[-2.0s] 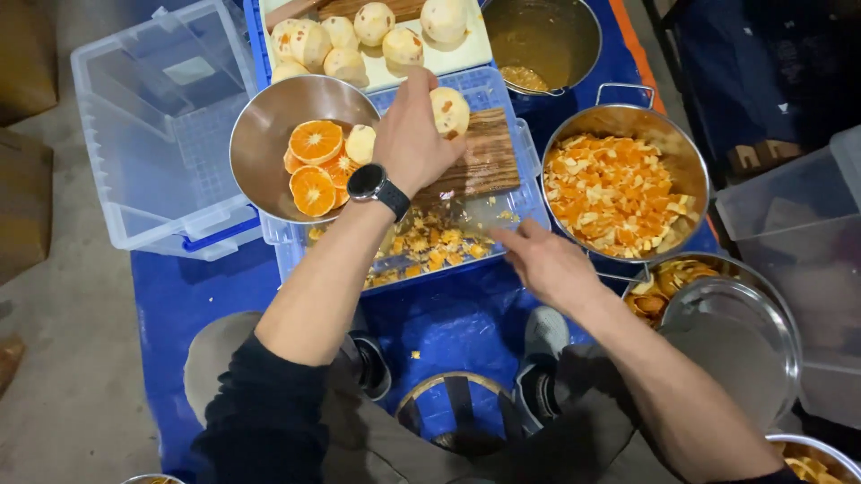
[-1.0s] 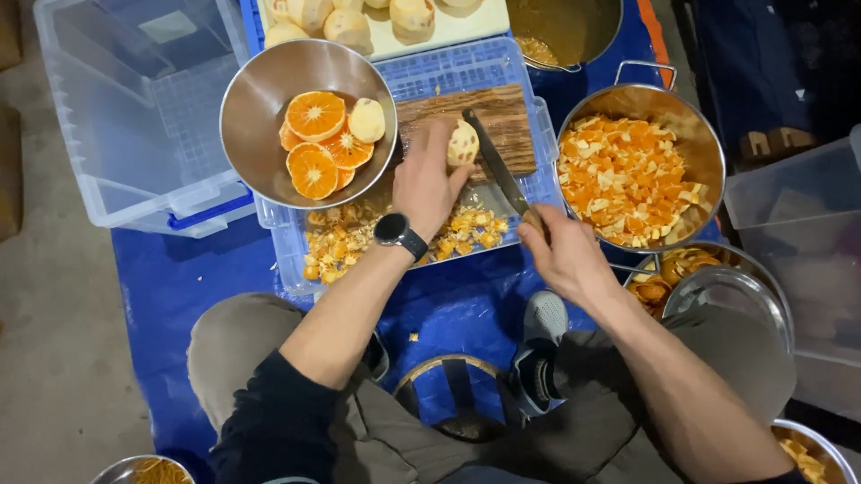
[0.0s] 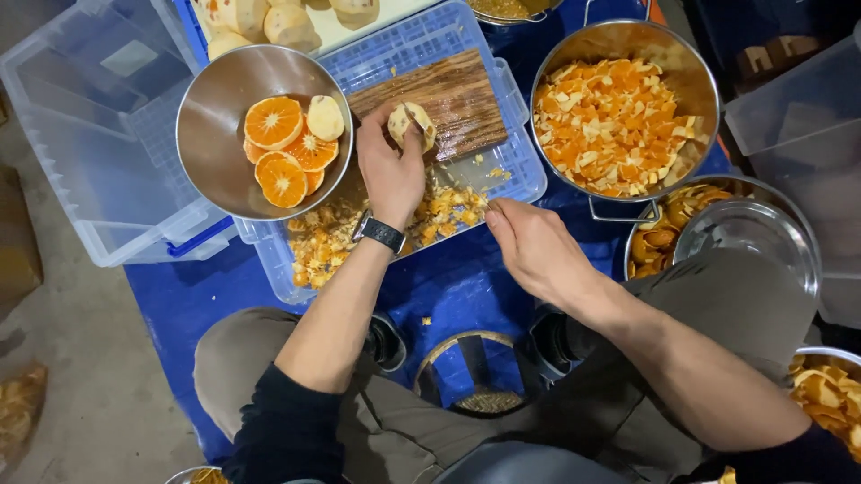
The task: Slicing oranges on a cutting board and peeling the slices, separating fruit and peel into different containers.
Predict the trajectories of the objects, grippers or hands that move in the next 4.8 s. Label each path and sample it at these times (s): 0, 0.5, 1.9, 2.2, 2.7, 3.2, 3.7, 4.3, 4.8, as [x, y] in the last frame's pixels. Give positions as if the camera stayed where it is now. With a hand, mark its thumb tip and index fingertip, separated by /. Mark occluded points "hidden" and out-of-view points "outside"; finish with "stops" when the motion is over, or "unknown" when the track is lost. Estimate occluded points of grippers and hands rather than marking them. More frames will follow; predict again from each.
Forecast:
kitchen knife: [460, 181] [444, 163] [452, 163] [449, 171] [427, 127] [428, 128] [456, 167] stops
right hand: [490, 209]/[486, 222] [469, 189]/[475, 212] [479, 201]/[476, 202] [476, 207]/[479, 205] [446, 160]/[452, 185] [444, 160]/[451, 183] [486, 205]/[486, 219] [496, 211]/[497, 221] [498, 218]/[493, 230]

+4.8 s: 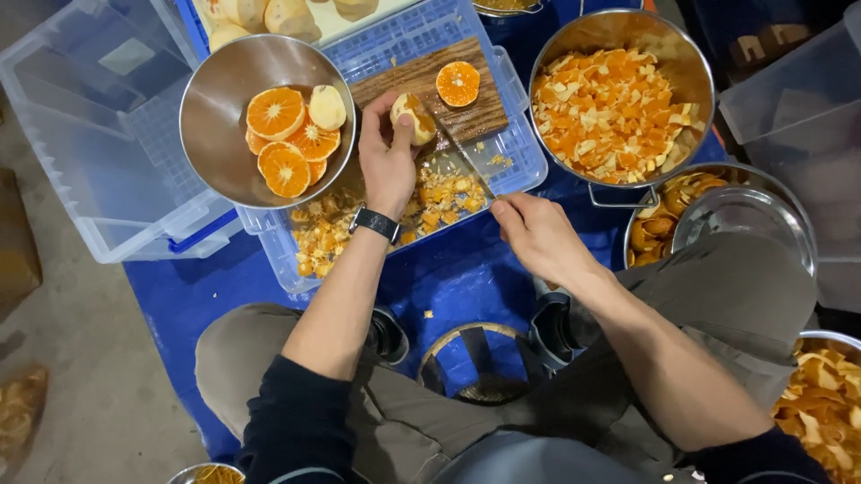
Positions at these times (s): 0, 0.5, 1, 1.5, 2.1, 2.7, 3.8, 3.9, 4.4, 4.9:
kitchen knife: [461, 155] [462, 150] [470, 140] [480, 164] [454, 150] [450, 164] [431, 143] [414, 127] [420, 126] [466, 180]
left hand: [402, 111]/[394, 92] [405, 116]/[396, 95] [416, 126]/[391, 96] [415, 122]/[392, 86] [406, 122]/[393, 104] stops
right hand: [497, 203]/[492, 216] [497, 200]/[493, 218] [504, 181]/[506, 191] [518, 200]/[524, 217] [489, 198]/[484, 209] [470, 200]/[470, 207] [448, 177]/[458, 202] [435, 163]/[444, 187] [438, 169]/[447, 188] [502, 228]/[502, 234]

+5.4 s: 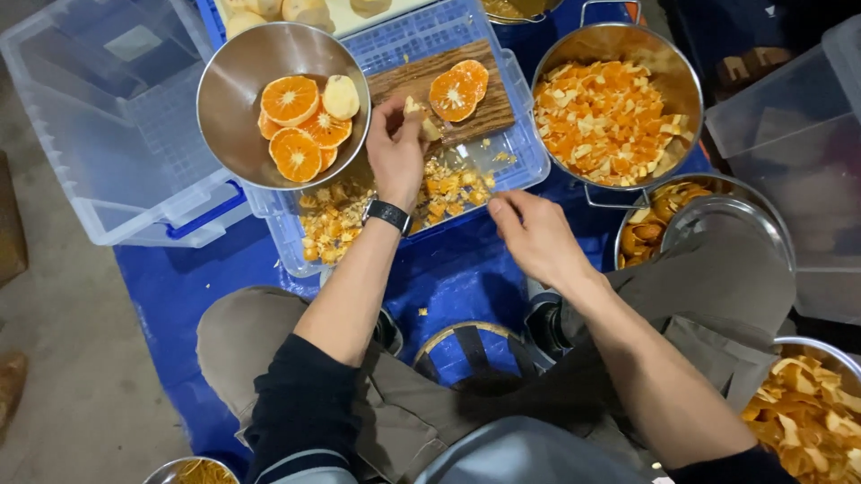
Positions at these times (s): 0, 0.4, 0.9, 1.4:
peeled orange: [421, 121] [419, 135] [416, 156] [416, 149]
kitchen knife: [465, 164] [457, 148] [466, 187] [460, 152]
left hand: [416, 115]/[405, 104] [417, 145]/[395, 119] [410, 169]/[392, 137] [412, 163]/[394, 135]
right hand: [493, 203]/[489, 209] [490, 179]/[491, 204] [493, 206]/[500, 217] [504, 202]/[505, 221]

